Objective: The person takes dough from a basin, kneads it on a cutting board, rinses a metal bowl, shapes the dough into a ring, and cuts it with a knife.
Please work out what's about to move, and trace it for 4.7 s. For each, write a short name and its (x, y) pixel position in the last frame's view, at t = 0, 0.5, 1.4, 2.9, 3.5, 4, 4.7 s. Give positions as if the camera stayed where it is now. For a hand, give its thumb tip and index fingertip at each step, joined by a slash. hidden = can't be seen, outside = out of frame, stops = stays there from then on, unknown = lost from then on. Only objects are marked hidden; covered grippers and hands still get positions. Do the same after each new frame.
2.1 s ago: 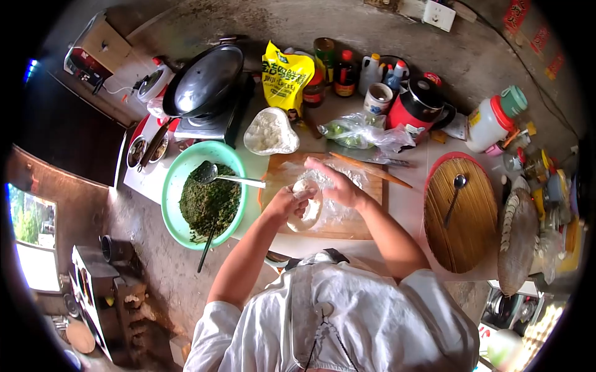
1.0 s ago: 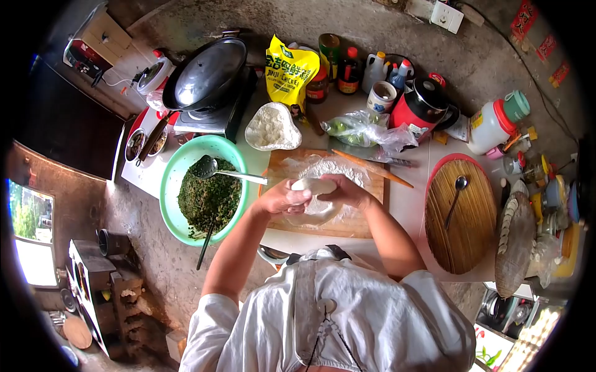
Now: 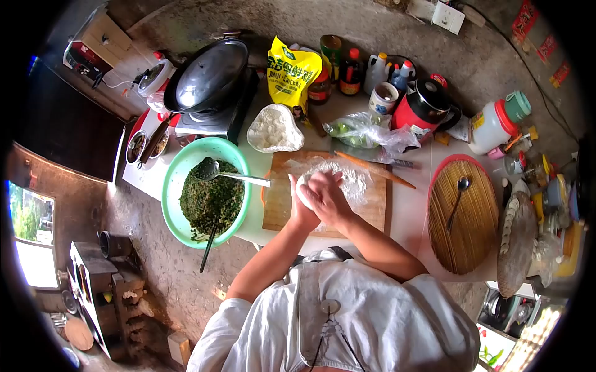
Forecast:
white dough ring: (304, 191) (313, 186) (320, 185) (285, 172) (307, 194) (293, 179) (315, 196)
left hand: (290, 175)/(330, 168) (304, 177)/(324, 167) (300, 174)/(331, 160) (289, 164)/(301, 149) (315, 190)/(323, 174) (307, 163)/(312, 160) (277, 154)/(293, 165)
right hand: (301, 185)/(311, 184) (314, 175)/(331, 154) (332, 163)/(339, 149) (296, 193)/(295, 165) (329, 156)/(326, 153) (305, 182)/(303, 177) (322, 220)/(326, 215)

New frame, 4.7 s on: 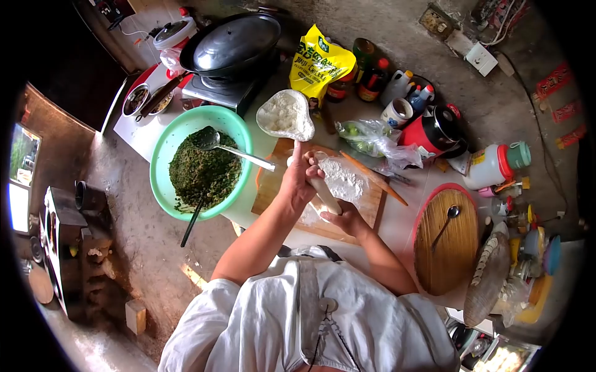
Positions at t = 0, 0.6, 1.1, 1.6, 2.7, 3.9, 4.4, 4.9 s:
white dough ring: (321, 191) (308, 172) (312, 180) (305, 177) (310, 181) (315, 176) (315, 185) (328, 184)
left hand: (295, 140)/(308, 155) (317, 165)/(327, 152) (315, 171)/(327, 161) (304, 145)/(323, 158) (317, 172)/(336, 163) (311, 155)/(332, 159) (301, 142)/(323, 153) (339, 219)/(330, 219)
right hand: (322, 216)/(325, 212) (342, 169)/(345, 154) (349, 159)/(328, 158) (312, 191)/(313, 191) (338, 162)/(345, 150) (317, 186)/(317, 189) (317, 208)/(325, 217) (327, 169)/(320, 163)

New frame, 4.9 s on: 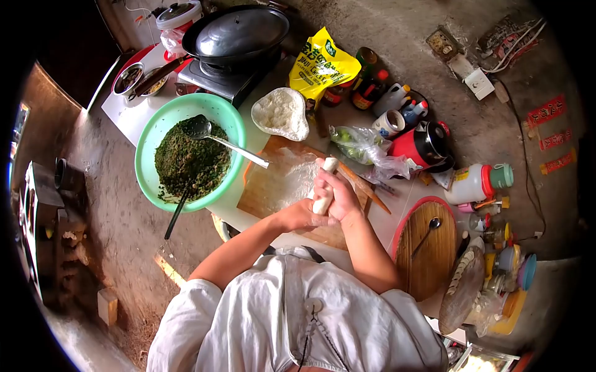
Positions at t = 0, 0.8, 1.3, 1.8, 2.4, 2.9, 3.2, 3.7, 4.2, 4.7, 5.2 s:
white dough ring: (324, 186) (310, 193) (314, 199) (326, 199) (322, 210) (333, 198) (330, 203) (296, 180) (293, 188) (312, 193) (319, 195)
left hand: (332, 222)/(322, 221) (329, 236)/(314, 235) (324, 240)/(309, 236) (320, 240)/(304, 236) (324, 237)/(314, 232) (318, 238)/(306, 232) (316, 245)/(307, 241) (286, 214)/(283, 203) (279, 183)/(268, 173) (293, 183)/(294, 189) (312, 201)/(316, 204)
right hand: (325, 171)/(317, 165) (330, 169)/(317, 166) (327, 168)/(320, 174) (349, 162)/(340, 174) (330, 175)/(326, 188) (364, 154)/(355, 161) (358, 166)/(349, 175) (328, 176)/(322, 181) (312, 183)/(317, 175) (332, 197)/(329, 187) (329, 200)/(331, 189)

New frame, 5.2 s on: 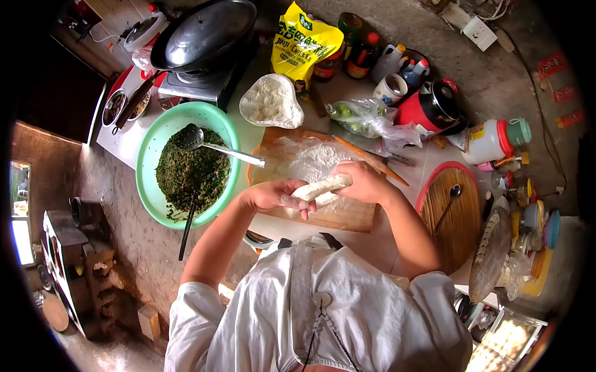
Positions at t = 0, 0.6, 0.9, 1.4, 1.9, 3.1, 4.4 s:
white dough ring: (320, 190) (326, 194) (310, 200) (324, 194) (315, 205) (311, 196) (298, 180)
left hand: (312, 200)/(318, 200) (335, 205)/(319, 214) (335, 197)/(319, 206) (326, 195)/(310, 211) (320, 174)/(324, 210) (305, 203)/(301, 219) (297, 212)/(300, 198)
right hand: (333, 192)/(334, 179) (333, 197)/(332, 187) (331, 200)/(329, 189) (335, 201)/(332, 194) (330, 205)/(331, 197) (326, 209)/(323, 200) (389, 153)/(385, 149)

